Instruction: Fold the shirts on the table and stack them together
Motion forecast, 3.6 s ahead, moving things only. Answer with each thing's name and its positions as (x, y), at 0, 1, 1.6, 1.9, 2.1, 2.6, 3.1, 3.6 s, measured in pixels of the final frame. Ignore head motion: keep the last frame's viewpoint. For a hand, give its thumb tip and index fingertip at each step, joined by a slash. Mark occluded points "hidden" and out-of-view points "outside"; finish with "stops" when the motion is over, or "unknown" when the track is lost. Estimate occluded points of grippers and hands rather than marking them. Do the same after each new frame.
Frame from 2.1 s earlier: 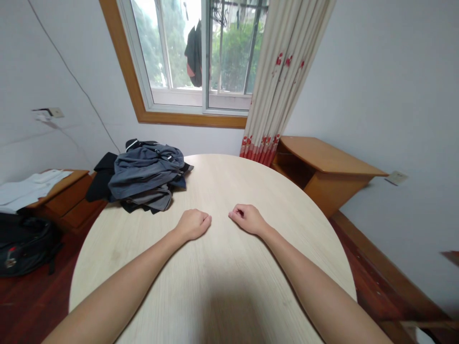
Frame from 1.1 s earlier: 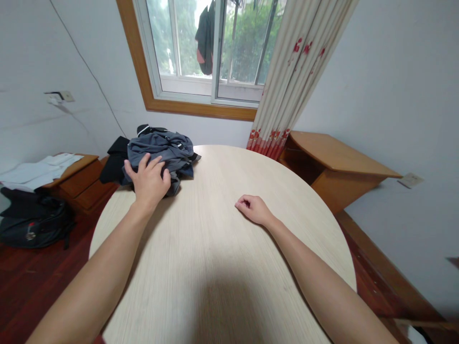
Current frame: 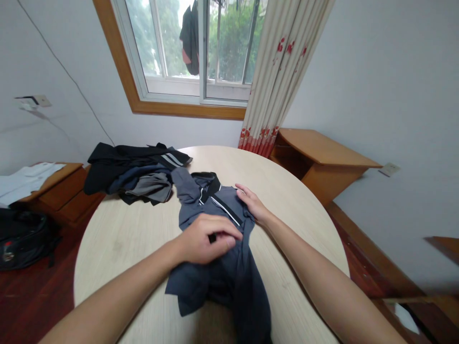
grey polo shirt with black collar: (222, 250) (236, 241) stops
left hand: (236, 239)/(243, 243) (196, 201)/(191, 199) (203, 205)/(206, 199) (202, 203)/(204, 200) (184, 185)/(184, 183) (207, 202)/(208, 196) (201, 211)/(189, 191) (202, 217)/(188, 196)
right hand: (236, 191)/(232, 186) (269, 186)/(271, 184) (262, 195)/(264, 190) (269, 197)/(264, 186) (292, 188)/(294, 176) (269, 191)/(271, 182) (277, 186)/(282, 184) (280, 190)/(296, 189)

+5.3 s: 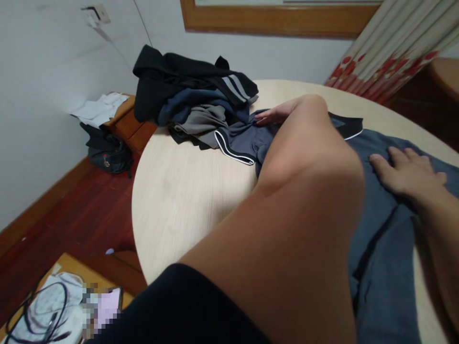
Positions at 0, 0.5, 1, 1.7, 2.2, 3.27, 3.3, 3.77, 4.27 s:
grey polo shirt with black collar: (369, 225) (368, 227) (297, 203) (297, 183) (324, 178) (355, 183) (355, 183) (366, 158) (424, 155)
right hand: (374, 149)/(390, 147) (371, 151)/(386, 147) (374, 138)/(392, 133) (381, 120)/(398, 119) (368, 142)/(367, 145) (403, 283)/(360, 246) (405, 283)/(362, 247) outside unknown

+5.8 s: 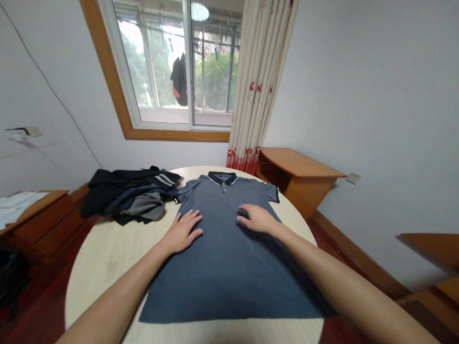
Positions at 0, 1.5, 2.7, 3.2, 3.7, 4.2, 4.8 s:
left hand: (202, 231)/(203, 218) (213, 231)/(210, 228) (209, 189)/(207, 186) (202, 185)/(196, 181) (211, 185)/(205, 181) (196, 200)/(190, 194) (195, 201)/(186, 194)
right hand: (239, 218)/(238, 211) (240, 194)/(243, 192) (230, 198)/(230, 192) (229, 197)/(230, 192) (229, 197)/(230, 191) (229, 197)/(231, 191) (259, 188)/(266, 186)

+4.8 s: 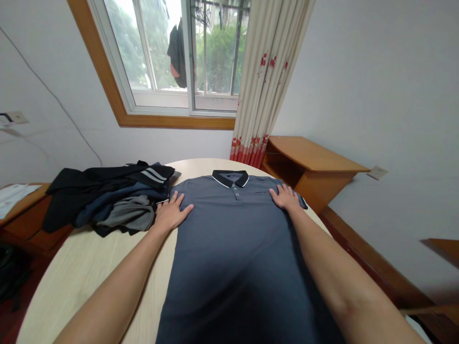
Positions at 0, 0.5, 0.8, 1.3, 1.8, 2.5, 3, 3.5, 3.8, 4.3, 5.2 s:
left hand: (192, 204)/(182, 194) (192, 205)/(184, 194) (193, 205)/(184, 194) (193, 204)/(184, 194) (182, 196)/(181, 193) (180, 201)/(167, 195) (179, 197)/(174, 200) (203, 168)/(200, 162) (207, 203)/(206, 199) (192, 206)/(189, 208) (196, 181)/(192, 186)
right hand: (270, 187)/(278, 184) (244, 184)/(249, 178) (245, 180)/(248, 175) (265, 180)/(271, 178) (227, 199)/(232, 189) (226, 208)/(229, 197) (226, 207)/(229, 197) (226, 207)/(229, 198) (226, 207)/(228, 198) (225, 208)/(222, 200) (222, 209)/(219, 200)

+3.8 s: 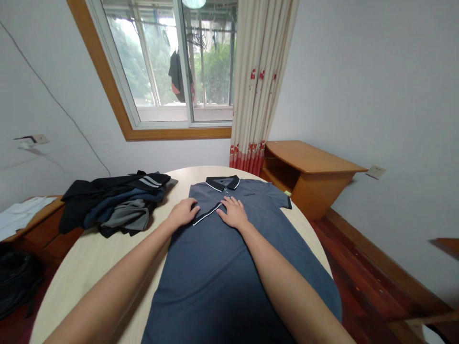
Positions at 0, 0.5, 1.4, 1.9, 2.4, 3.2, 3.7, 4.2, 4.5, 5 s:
left hand: (199, 206)/(199, 203) (186, 210)/(184, 212) (192, 187)/(188, 192) (205, 192)/(199, 186) (202, 192)/(196, 186) (191, 211)/(187, 202) (208, 198)/(207, 195) (213, 197)/(202, 186) (208, 194)/(197, 186) (203, 208)/(196, 198)
right hand: (217, 210)/(220, 202) (215, 210)/(213, 203) stops

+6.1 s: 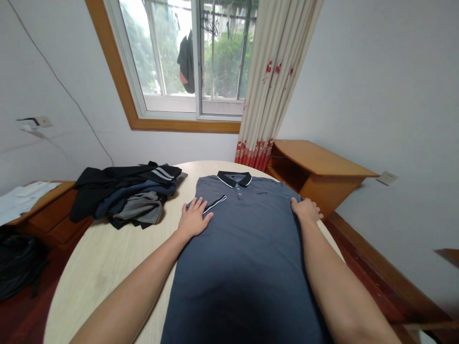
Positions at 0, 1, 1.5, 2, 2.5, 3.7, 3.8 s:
grey polo shirt with black collar: (240, 247) (240, 247) (239, 239) (235, 236) (232, 234) (229, 222) (229, 223)
right hand: (293, 198)/(302, 200) (263, 198)/(266, 194) (251, 187)/(258, 181) (247, 182)/(255, 178) (250, 186)/(257, 183) (239, 197)/(241, 190) (235, 205)/(237, 196)

